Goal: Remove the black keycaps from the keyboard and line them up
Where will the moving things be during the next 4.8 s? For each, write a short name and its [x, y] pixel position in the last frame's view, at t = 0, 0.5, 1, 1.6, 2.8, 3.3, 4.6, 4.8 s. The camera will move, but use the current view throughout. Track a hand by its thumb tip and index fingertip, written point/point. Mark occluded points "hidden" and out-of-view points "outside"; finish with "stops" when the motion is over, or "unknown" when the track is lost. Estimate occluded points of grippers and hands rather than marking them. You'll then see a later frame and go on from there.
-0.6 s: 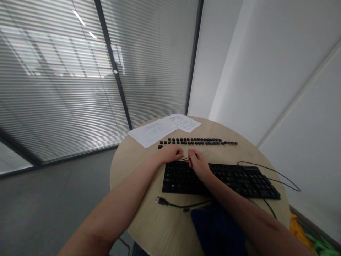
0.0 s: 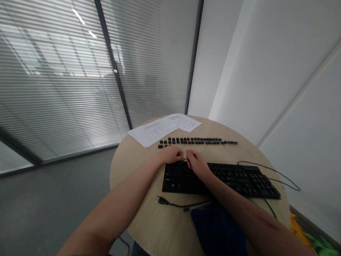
metal wire keycap puller: [186, 159] [185, 160] [184, 161] [184, 161] [189, 155] [196, 151] [189, 161] [187, 161]
left hand: [183, 157]/[179, 160] [183, 158]/[181, 160] [182, 158]/[180, 160] [182, 158]/[181, 160] [183, 158]/[179, 160] [183, 165]/[180, 163] [179, 169]/[178, 164] [179, 169]/[179, 164]
right hand: [186, 151]/[187, 161] [184, 153]/[186, 161] [183, 154]/[185, 163] [182, 156]/[184, 164] [191, 146]/[192, 156] [197, 148]/[197, 151] [185, 160]/[187, 163] [184, 163]/[187, 166]

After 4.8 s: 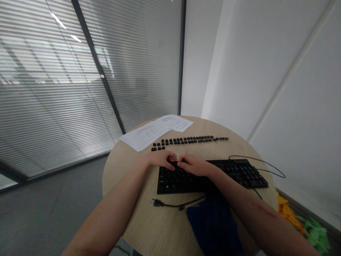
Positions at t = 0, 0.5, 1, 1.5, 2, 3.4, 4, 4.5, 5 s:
metal wire keycap puller: [180, 162] [180, 162] [181, 160] [184, 155] [184, 152] [187, 150] stops
black keycap: hidden hidden [176, 165] [178, 159] [177, 155] stops
left hand: [173, 170]/[173, 165] [173, 170]/[173, 165] [173, 170]/[172, 166] [175, 167]/[177, 159] [178, 159]/[179, 155] stops
right hand: [177, 164]/[180, 167] [176, 165]/[179, 167] [178, 161]/[182, 163] [184, 149]/[187, 154] [184, 148]/[186, 152] [187, 143]/[188, 150] stops

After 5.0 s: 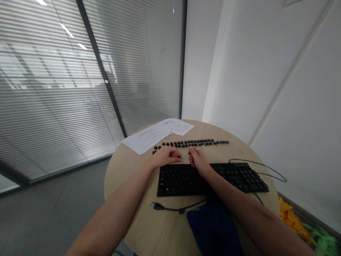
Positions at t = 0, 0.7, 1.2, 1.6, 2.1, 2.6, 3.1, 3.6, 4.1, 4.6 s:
black keycap: [179, 156] [175, 151] [175, 148] [174, 149] [173, 149] [173, 148] [172, 149] [174, 152] [176, 156] [177, 156]
left hand: [180, 161]/[178, 159] [176, 155]/[176, 152] [173, 153]/[177, 146] [171, 153]/[177, 148] [173, 153]/[173, 149] [175, 151]/[175, 149] [175, 152]/[174, 150] [177, 154]/[176, 153] [178, 159]/[179, 157] [178, 161]/[180, 159]
right hand: [189, 146]/[189, 153] [196, 144]/[197, 150] [195, 144]/[195, 151] [195, 144]/[195, 151] [194, 145]/[195, 151] [193, 145]/[195, 151] [191, 146]/[194, 152] [188, 148]/[191, 153] [186, 153]/[187, 157] [186, 153]/[187, 157]

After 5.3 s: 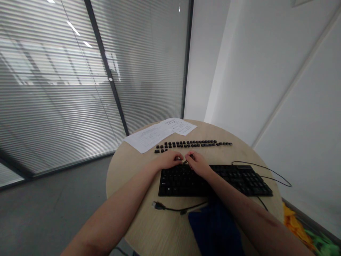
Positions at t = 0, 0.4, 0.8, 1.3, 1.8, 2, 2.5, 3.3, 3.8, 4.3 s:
black keycap: [179, 158] [179, 158] [179, 158] [179, 158] [178, 158] [178, 159] [178, 159] [171, 146] [170, 145] [172, 148]
left hand: [182, 163]/[183, 161] [181, 163]/[184, 161] [182, 163]/[184, 161] [182, 162]/[183, 161] [182, 162]/[183, 163] [181, 163]/[182, 163] [181, 162]/[182, 163] [170, 149]/[173, 146] stops

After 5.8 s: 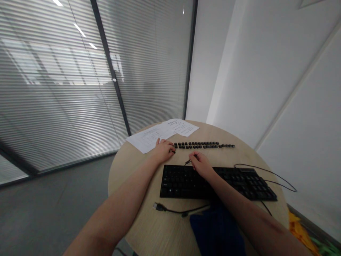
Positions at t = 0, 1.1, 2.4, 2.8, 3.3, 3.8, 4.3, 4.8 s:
left hand: [173, 153]/[175, 153] [158, 142]/[162, 140] [164, 148]/[169, 147] [174, 152]/[176, 152] [173, 153]/[175, 152] [172, 152]/[175, 149] [172, 152]/[176, 148] [169, 147]/[171, 145]

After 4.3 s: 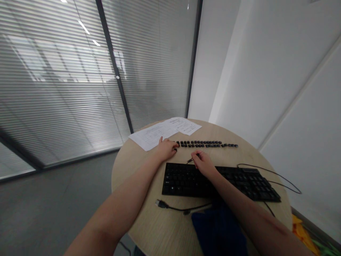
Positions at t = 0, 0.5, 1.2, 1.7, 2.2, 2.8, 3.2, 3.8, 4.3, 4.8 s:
metal wire keycap puller: [193, 159] [193, 159] [192, 159] [193, 158] [194, 159] [192, 166] [189, 167] [188, 165] [191, 164] [196, 160]
left hand: [174, 150]/[178, 147] [172, 145]/[174, 143] [175, 151]/[177, 149] [176, 147]/[177, 147] [187, 161]/[182, 165] [187, 161]/[183, 165] [187, 162]/[183, 165] [186, 161]/[183, 165] [186, 160]/[183, 165] [185, 157]/[185, 160]
right hand: [191, 154]/[193, 158] [191, 154]/[193, 158] [191, 154]/[193, 158] [193, 153]/[193, 157] [193, 156]/[194, 159] [189, 161]/[192, 166] [187, 168]/[190, 172] [185, 165]/[188, 170] [189, 161]/[191, 168] [197, 153]/[196, 159]

